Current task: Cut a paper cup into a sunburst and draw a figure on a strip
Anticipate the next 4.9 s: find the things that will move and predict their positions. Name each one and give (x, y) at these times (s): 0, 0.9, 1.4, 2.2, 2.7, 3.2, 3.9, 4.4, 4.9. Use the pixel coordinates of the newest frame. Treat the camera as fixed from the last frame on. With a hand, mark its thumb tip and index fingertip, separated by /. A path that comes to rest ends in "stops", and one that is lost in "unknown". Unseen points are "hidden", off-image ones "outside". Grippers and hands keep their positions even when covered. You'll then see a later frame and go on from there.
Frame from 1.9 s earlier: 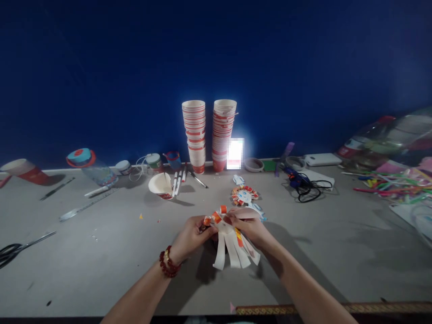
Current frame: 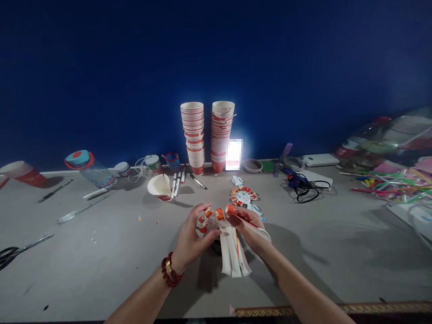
paper cup cut into a sunburst: (225, 231) (223, 234) (225, 231) (225, 228) (226, 228) (227, 222) (226, 221) (219, 225) (216, 224)
left hand: (218, 230)/(214, 211) (224, 233)/(223, 229) (222, 230)/(223, 225) (221, 229)/(224, 228) (219, 230)/(223, 220) (216, 231)/(216, 241) (219, 233)/(221, 221) (208, 215)/(215, 219) (206, 215)/(207, 215)
right hand: (226, 216)/(226, 222) (226, 222)/(226, 227) (226, 217)/(230, 226) (226, 218)/(229, 225) (226, 217)/(228, 220) (234, 213)/(234, 218) (230, 213)/(226, 214) (221, 238)/(220, 224) (223, 223)/(221, 211)

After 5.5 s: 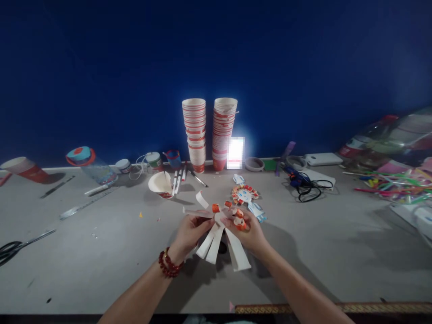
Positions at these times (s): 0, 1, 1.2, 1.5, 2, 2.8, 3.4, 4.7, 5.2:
left hand: (217, 219)/(219, 216) (216, 223)/(217, 219) (216, 223)/(218, 219) (219, 226)/(221, 221) (220, 225)/(222, 222) (219, 225)/(222, 225) (213, 224)/(215, 210) (221, 226)/(223, 225) (220, 223)/(218, 226)

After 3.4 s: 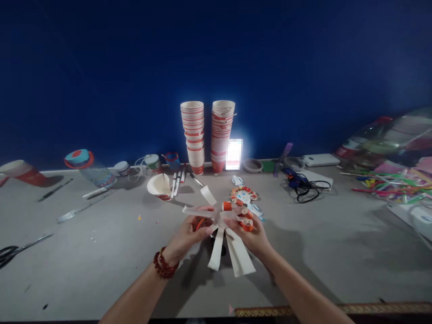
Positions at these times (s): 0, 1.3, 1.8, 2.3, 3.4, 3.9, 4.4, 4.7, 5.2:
left hand: (212, 226)/(214, 212) (220, 228)/(222, 227) (219, 225)/(217, 228) (216, 221)/(215, 223) (217, 224)/(217, 225) (217, 223)/(215, 227) (214, 222)/(217, 224) (214, 221)/(217, 223) (214, 221)/(213, 224)

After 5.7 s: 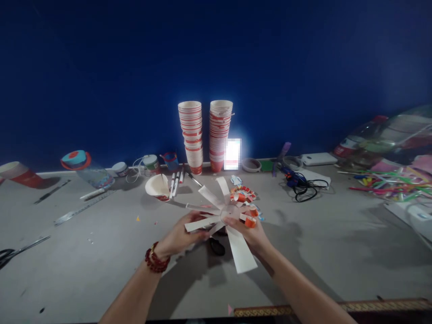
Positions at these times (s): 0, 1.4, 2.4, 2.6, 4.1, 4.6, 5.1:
paper cup cut into a sunburst: (226, 220) (220, 227) (219, 232) stops
left hand: (210, 228)/(211, 212) (211, 225)/(214, 226) (215, 230)/(212, 230) (214, 229)/(213, 228) (215, 222)/(214, 224) (213, 222)/(213, 228) (215, 223)/(213, 227)
right hand: (224, 218)/(228, 218) (218, 228)/(228, 225) (219, 231)/(231, 228) (219, 230)/(232, 226) (219, 229)/(227, 228) (219, 226)/(228, 232) (220, 226)/(234, 230)

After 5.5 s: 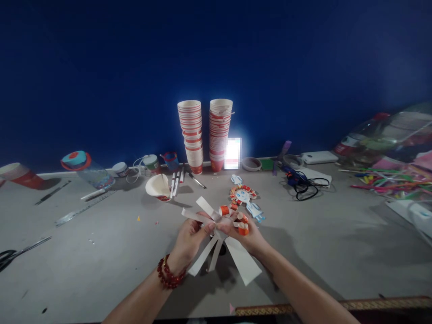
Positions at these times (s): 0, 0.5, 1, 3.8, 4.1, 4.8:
paper cup cut into a sunburst: (221, 229) (221, 230) (222, 230) (219, 233) (218, 233) (218, 239)
left hand: (215, 222)/(214, 225) (215, 224)/(216, 222) (215, 228)/(216, 230) (214, 220)/(214, 218) (209, 221)/(201, 200) (216, 226)/(215, 227)
right hand: (221, 227)/(232, 225) (221, 225)/(231, 226) (222, 224)/(235, 226) (217, 232)/(231, 232) (219, 229)/(229, 229) (217, 238)/(226, 238)

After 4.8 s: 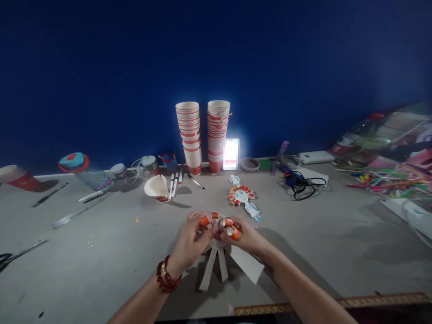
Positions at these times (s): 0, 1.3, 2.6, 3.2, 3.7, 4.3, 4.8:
paper cup cut into a sunburst: (217, 239) (216, 237) (217, 211) (215, 210) (223, 201) (206, 202) (195, 224)
left hand: (215, 226)/(214, 227) (214, 223)/(207, 228) (179, 200)/(183, 199) (170, 197)/(177, 199) (212, 230)/(215, 243) (212, 221)/(205, 230) (199, 244)/(193, 254)
right hand: (216, 238)/(225, 238) (220, 224)/(215, 221) (225, 215)/(226, 208) (223, 218)/(229, 212) (229, 207)/(232, 202) (225, 207)/(220, 207) (216, 239)/(216, 236)

